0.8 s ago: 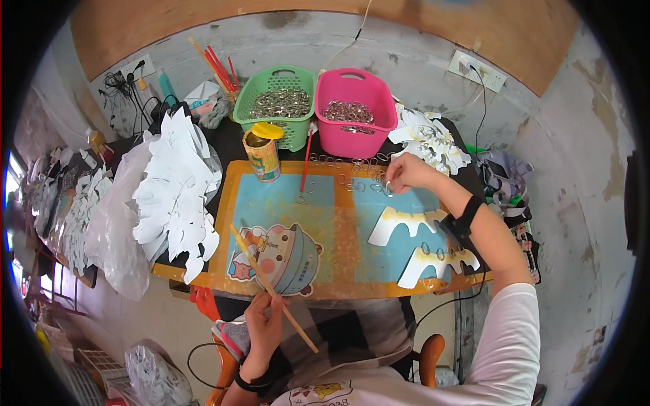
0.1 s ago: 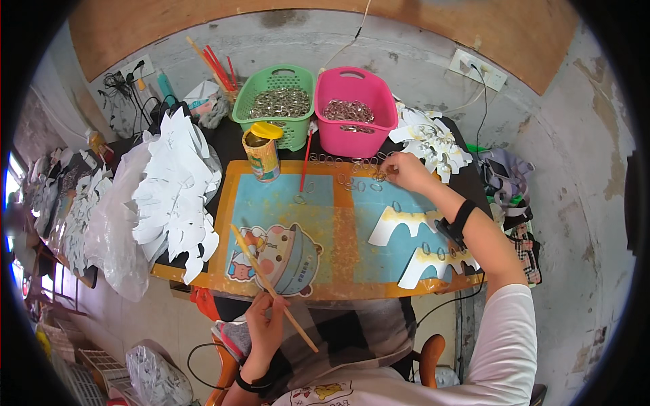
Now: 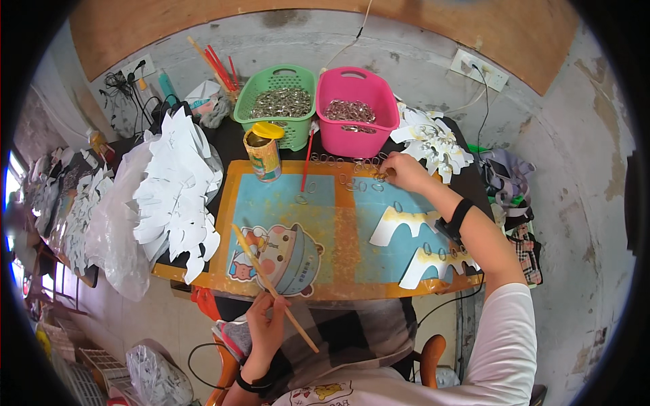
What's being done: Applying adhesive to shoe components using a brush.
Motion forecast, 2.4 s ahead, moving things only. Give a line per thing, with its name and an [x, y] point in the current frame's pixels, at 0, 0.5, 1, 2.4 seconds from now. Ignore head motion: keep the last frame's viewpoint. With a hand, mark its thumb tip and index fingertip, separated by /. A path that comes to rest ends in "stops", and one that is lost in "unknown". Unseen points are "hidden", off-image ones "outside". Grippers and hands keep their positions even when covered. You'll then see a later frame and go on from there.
oval metal ring: [381, 177] [414, 210] stops
oval metal ring: [362, 187] [362, 187] [362, 187] [408, 188]
right hand: [390, 175]/[385, 172] [417, 202]/[411, 205] [410, 207]/[404, 200] [416, 193]/[414, 192]

